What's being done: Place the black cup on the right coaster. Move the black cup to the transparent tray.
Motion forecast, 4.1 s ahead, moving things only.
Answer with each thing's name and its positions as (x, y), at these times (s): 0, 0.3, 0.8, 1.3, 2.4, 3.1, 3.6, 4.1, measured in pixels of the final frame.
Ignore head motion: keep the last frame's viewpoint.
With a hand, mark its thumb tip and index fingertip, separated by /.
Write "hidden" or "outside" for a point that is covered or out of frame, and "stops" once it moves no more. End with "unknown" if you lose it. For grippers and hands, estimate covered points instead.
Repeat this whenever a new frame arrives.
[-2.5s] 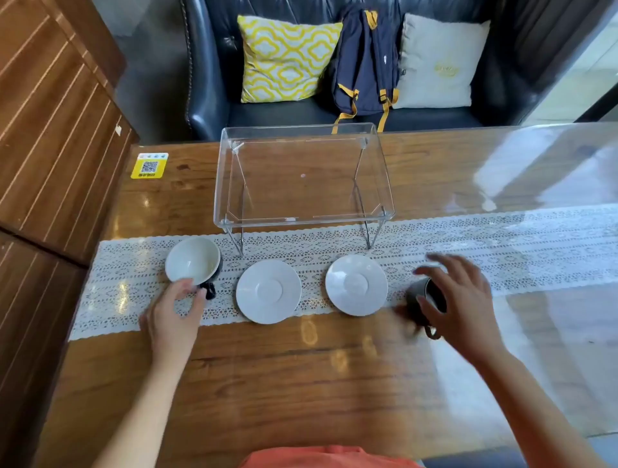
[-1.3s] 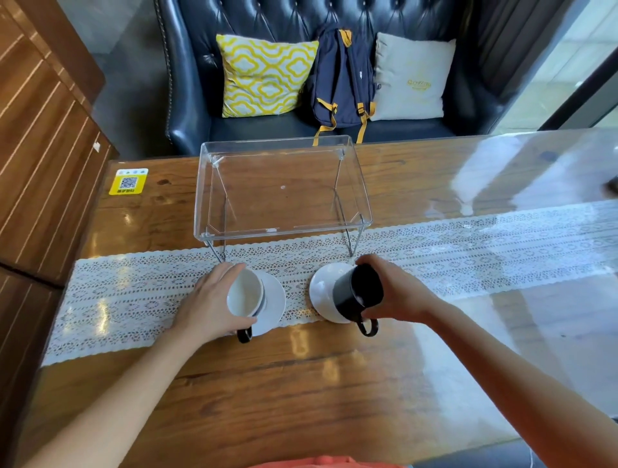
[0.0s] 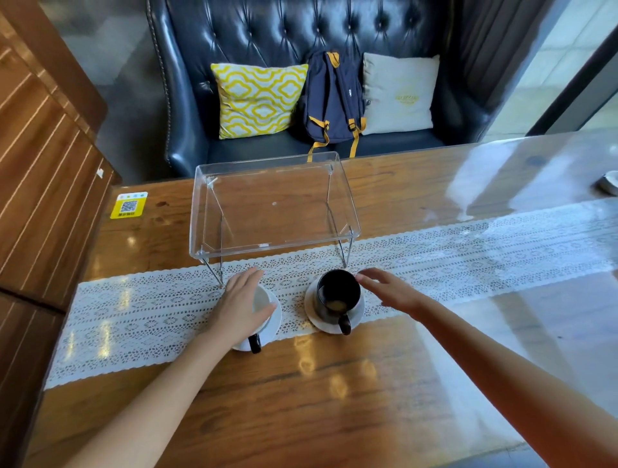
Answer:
black mug: (338, 294) (338, 294) (338, 297) (338, 316) (312, 187) (311, 176) (314, 180) (310, 176)
white saucer: (333, 304) (333, 304) (337, 309) (337, 328) (314, 199) (315, 187) stops
left hand: (277, 300)/(263, 265) (321, 292)/(309, 278) (325, 298)/(320, 290) (325, 324)/(317, 304) (302, 182)/(294, 185) (304, 170)/(292, 175) (304, 173)/(294, 181) (221, 309)/(225, 312)
right hand: (355, 276)/(356, 274) (361, 290)/(359, 294) (357, 295)/(356, 298) (362, 322)/(362, 317) (333, 175)/(334, 189) (332, 161)/(334, 180) (334, 168)/(340, 187) (277, 302)/(276, 298)

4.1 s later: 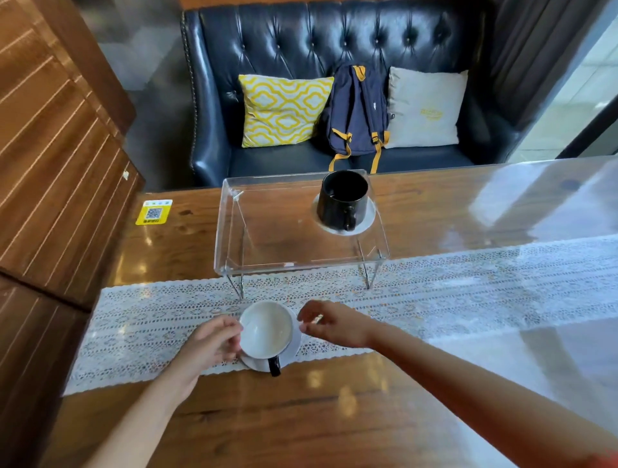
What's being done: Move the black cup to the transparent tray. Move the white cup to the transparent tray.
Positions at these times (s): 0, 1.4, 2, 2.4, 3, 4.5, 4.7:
wide cup with white inside: (266, 331) (254, 208) (259, 215) (258, 215) (252, 216) (254, 191) (253, 190)
white saucer: (269, 341) (259, 227) (261, 231) (260, 230) (255, 231) (257, 206) (256, 206)
left hand: (244, 330)/(248, 333) (235, 213)/(233, 207) (245, 208)/(232, 210) (231, 246)/(212, 225) (242, 243)/(217, 224) (241, 216)/(223, 209) (241, 216)/(225, 210)
right hand: (301, 326)/(299, 320) (277, 200)/(273, 189) (278, 208)/(276, 201) (296, 247)/(294, 225) (274, 256)/(285, 221) (263, 215)/(278, 184) (261, 215)/(275, 183)

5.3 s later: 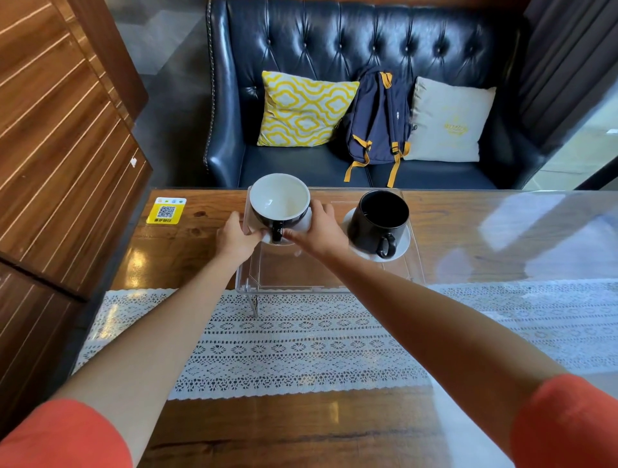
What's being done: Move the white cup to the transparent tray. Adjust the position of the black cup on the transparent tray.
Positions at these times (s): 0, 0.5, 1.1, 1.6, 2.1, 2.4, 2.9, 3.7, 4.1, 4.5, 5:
black mug: (379, 221) (379, 221) (379, 221) (378, 220) (375, 206) stops
white saucer: (377, 234) (377, 234) (377, 234) (378, 233) (376, 220) stops
left hand: (264, 229)/(247, 221) (263, 226)/(242, 217) (348, 260)/(340, 240) (375, 257)/(348, 229) (375, 240)/(348, 215) (372, 241)/(347, 216) (371, 240)/(348, 216) (373, 241)/(347, 218) (372, 241)/(346, 219) stops
right hand: (281, 230)/(304, 203) (286, 232)/(307, 202) (411, 260)/(416, 235) (390, 253)/(400, 214) (379, 234)/(393, 199) (373, 230)/(387, 193) (378, 231)/(391, 194) (375, 229)/(392, 195) (375, 230)/(389, 195) stops

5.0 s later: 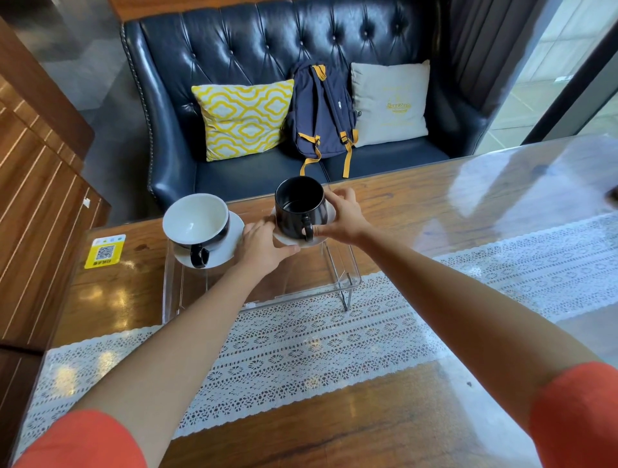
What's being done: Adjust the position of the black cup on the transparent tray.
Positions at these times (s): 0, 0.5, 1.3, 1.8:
right hand: (307, 230)/(313, 194) (306, 232)/(313, 193) (306, 232)/(311, 194) (324, 222)/(336, 202)

